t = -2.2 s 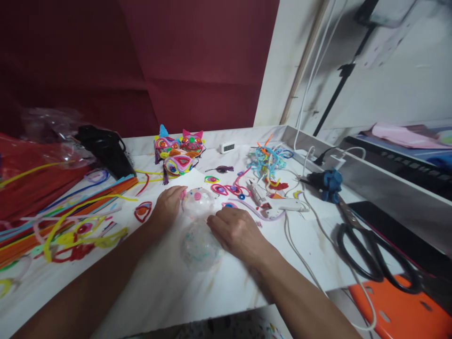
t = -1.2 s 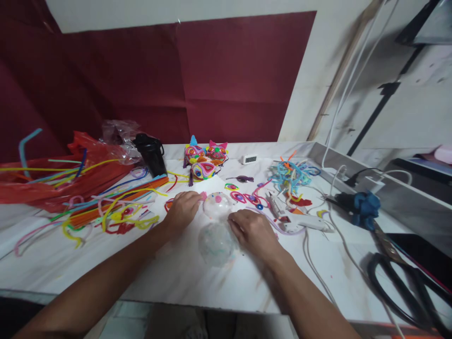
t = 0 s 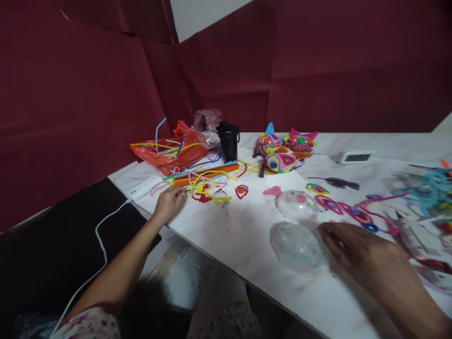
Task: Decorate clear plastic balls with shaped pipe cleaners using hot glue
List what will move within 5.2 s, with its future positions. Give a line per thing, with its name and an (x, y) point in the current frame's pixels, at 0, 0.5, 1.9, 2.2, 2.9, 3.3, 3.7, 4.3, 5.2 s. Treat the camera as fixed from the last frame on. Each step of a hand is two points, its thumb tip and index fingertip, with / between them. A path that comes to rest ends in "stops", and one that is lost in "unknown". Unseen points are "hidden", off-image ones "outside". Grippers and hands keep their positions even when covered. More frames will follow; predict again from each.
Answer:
light purple pipe cleaner: (220, 193) (220, 193) (221, 193) (219, 185) (277, 192) (301, 214) (313, 213) (309, 218) (299, 208)
left hand: (187, 193)/(189, 192) (200, 200)/(202, 201) (215, 194)/(216, 197) (207, 183)/(210, 184) (254, 191)/(257, 190) (290, 219)/(292, 219) (309, 214)/(312, 223) (296, 210)/(304, 214) (300, 214)/(300, 210)
right hand: (323, 233)/(319, 233) (329, 233)/(328, 230) (331, 229)/(329, 229) (333, 228)/(331, 229) (328, 230)/(318, 212) (330, 236)/(313, 219) (332, 230)/(319, 212) (314, 225)/(313, 235) (308, 207)/(310, 202)

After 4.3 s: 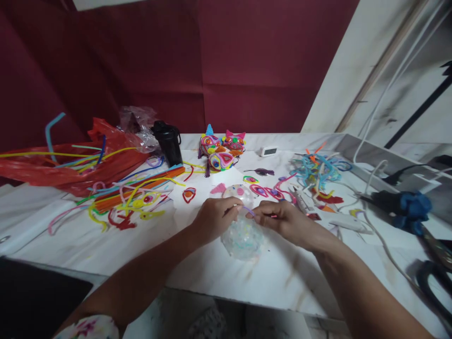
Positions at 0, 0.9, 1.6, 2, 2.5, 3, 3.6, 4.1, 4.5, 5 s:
light purple pipe cleaner: (248, 213) (240, 206) (240, 212) (241, 210) (240, 210) (238, 214) (238, 216) (241, 211) stops
left hand: (238, 208)/(244, 209) (241, 211)/(241, 207) (241, 206)/(242, 209) (240, 206)/(241, 210) (241, 205)/(240, 210) (239, 204)/(238, 210) (241, 207)/(240, 212) (244, 207)/(240, 208) (243, 208)/(242, 210) (247, 213)/(243, 217)
right hand: (252, 218)/(253, 227) (246, 204)/(247, 198) (245, 209)/(245, 204) (246, 205)/(247, 202) (245, 207)/(247, 204) (242, 213)/(246, 210) (240, 217)/(244, 216) (244, 207)/(245, 208) (246, 211)/(247, 206) (246, 219)/(247, 210)

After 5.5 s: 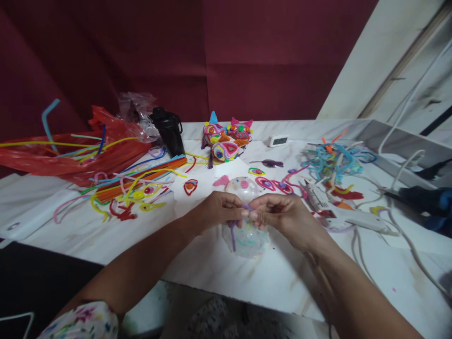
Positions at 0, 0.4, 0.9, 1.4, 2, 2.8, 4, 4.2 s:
light purple pipe cleaner: (244, 208) (244, 211) (242, 210) (243, 208) (245, 200) (245, 202) (245, 199) (247, 199)
left hand: (255, 217)/(246, 218) (254, 216)/(243, 217) (254, 210)/(243, 212) (252, 204)/(243, 210) (251, 201)/(243, 208) (245, 203)/(247, 208) (246, 201)/(248, 205) (243, 201)/(245, 204)
right hand: (249, 222)/(250, 210) (249, 225)/(249, 212) (248, 219)/(248, 214) (249, 211)/(256, 217) (250, 199)/(250, 201) (248, 206)/(243, 204) (248, 201)/(249, 197) (247, 205)/(247, 190)

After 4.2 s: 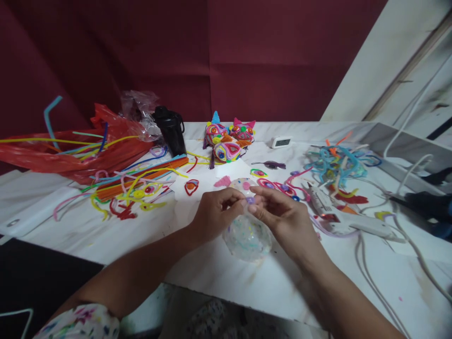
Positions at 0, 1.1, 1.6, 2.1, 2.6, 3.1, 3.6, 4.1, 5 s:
right hand: (249, 207)/(250, 192) (254, 203)/(252, 206) (251, 201)/(251, 199) (255, 204)/(248, 204) (253, 202)/(253, 199) (251, 203)/(250, 194) (254, 205)/(248, 207) (251, 208)/(249, 211) (253, 199)/(254, 202)

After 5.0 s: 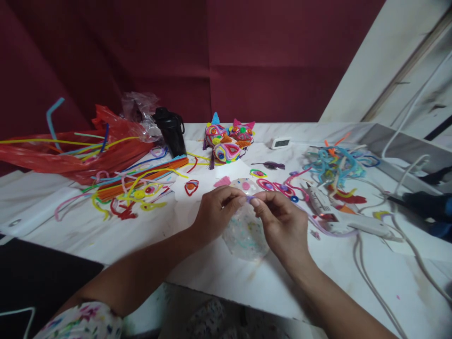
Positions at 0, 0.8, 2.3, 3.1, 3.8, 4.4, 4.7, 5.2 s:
right hand: (252, 198)/(253, 201) (252, 206)/(247, 208) (252, 204)/(248, 202) (250, 202)/(249, 207) (255, 203)/(249, 200) (251, 203)/(246, 209) stops

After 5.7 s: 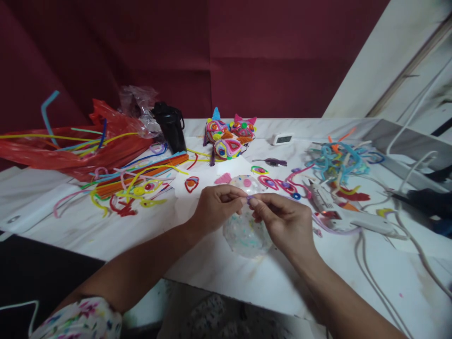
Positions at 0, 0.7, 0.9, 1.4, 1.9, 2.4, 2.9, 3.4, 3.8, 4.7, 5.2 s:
light purple pipe cleaner: (249, 200) (251, 200) (250, 199) (251, 198) (250, 200) (250, 203) (251, 203) (251, 206) (252, 212) (248, 205) (248, 202)
left hand: (248, 200)/(250, 200) (251, 201)/(249, 200) (249, 197)/(249, 202) (250, 199)/(248, 202) (250, 203)/(248, 207) (250, 205)/(248, 210) (253, 202)/(250, 209) (254, 205)/(247, 213) (256, 206)/(249, 214) (250, 199)/(248, 208) (249, 200)/(244, 205)
right hand: (251, 201)/(249, 203) (249, 204)/(251, 201) (250, 201)/(251, 199) (250, 203)/(253, 201) (254, 196)/(252, 202) (253, 201)/(253, 207) (255, 203)/(255, 208) (254, 204)/(257, 212) (255, 209)/(262, 217) (247, 208)/(250, 211) (247, 205)/(252, 208)

